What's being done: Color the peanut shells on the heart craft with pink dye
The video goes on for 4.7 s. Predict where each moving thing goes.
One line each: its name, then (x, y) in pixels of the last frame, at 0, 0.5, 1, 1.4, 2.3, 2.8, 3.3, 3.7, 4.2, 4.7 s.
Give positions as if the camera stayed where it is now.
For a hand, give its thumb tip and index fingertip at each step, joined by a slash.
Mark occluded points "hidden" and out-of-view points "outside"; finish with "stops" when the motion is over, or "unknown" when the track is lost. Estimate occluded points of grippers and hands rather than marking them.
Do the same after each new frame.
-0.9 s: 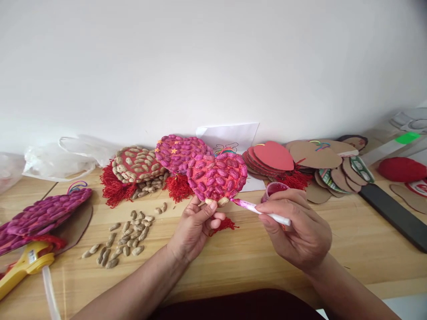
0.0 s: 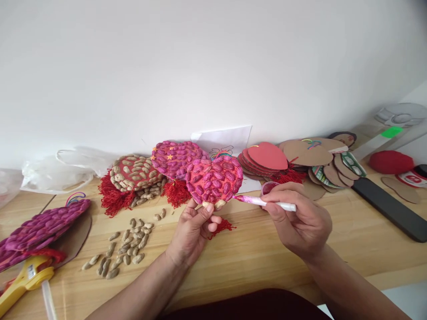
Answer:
pink peanut-shell heart craft: (214, 180) (212, 179) (220, 183) (224, 187) (220, 185) (217, 184) (219, 185) stops
white paintbrush with pink tip: (265, 203) (303, 190) (290, 194) (298, 195) (270, 225) (264, 222) (268, 221) (268, 222) (272, 215) (278, 206)
left hand: (217, 205)/(207, 196) (217, 206)/(206, 198) (223, 213)/(211, 206) (224, 214)/(217, 209) (216, 212)/(217, 209) (216, 211)/(217, 208) (215, 210)/(216, 208) stops
right hand: (268, 204)/(266, 201) (305, 191)/(304, 188) (287, 189)/(288, 193) (294, 190)/(293, 194) (272, 225)/(267, 223) (266, 222)/(263, 221) (270, 222)/(266, 219) (271, 222)/(266, 220) (275, 216)/(271, 213) (284, 208)/(278, 205)

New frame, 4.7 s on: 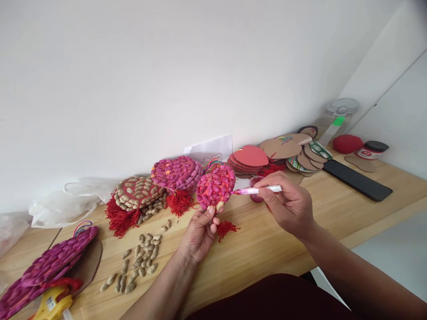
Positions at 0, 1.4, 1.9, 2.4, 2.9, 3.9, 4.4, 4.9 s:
white paintbrush with pink tip: (258, 190) (255, 195) (255, 194) (255, 194) (256, 195) (249, 204) stops
right hand: (261, 191)/(257, 189) (258, 196)/(254, 194) (259, 194)/(255, 192) (258, 195)/(255, 192) (258, 197)/(254, 194) (251, 204)/(247, 203) (252, 202)/(247, 202) (248, 204)/(244, 204)

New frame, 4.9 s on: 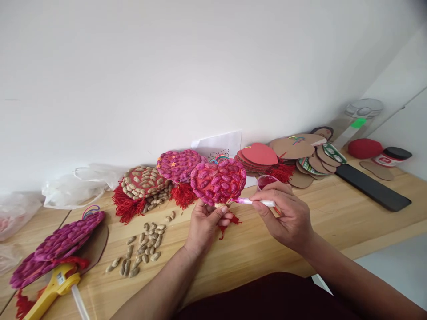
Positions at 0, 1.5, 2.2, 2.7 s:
pink peanut-shell heart craft: (218, 181) (235, 195) (234, 196) (229, 205)
white paintbrush with pink tip: (255, 202) (248, 215) (246, 215) (241, 224)
left hand: (231, 206)/(217, 201) (239, 214)/(232, 213) (235, 212)/(228, 212) (228, 228)/(225, 222)
right hand: (257, 203)/(253, 202) (255, 223)/(245, 221) (249, 229)/(243, 227) (257, 245)/(243, 238)

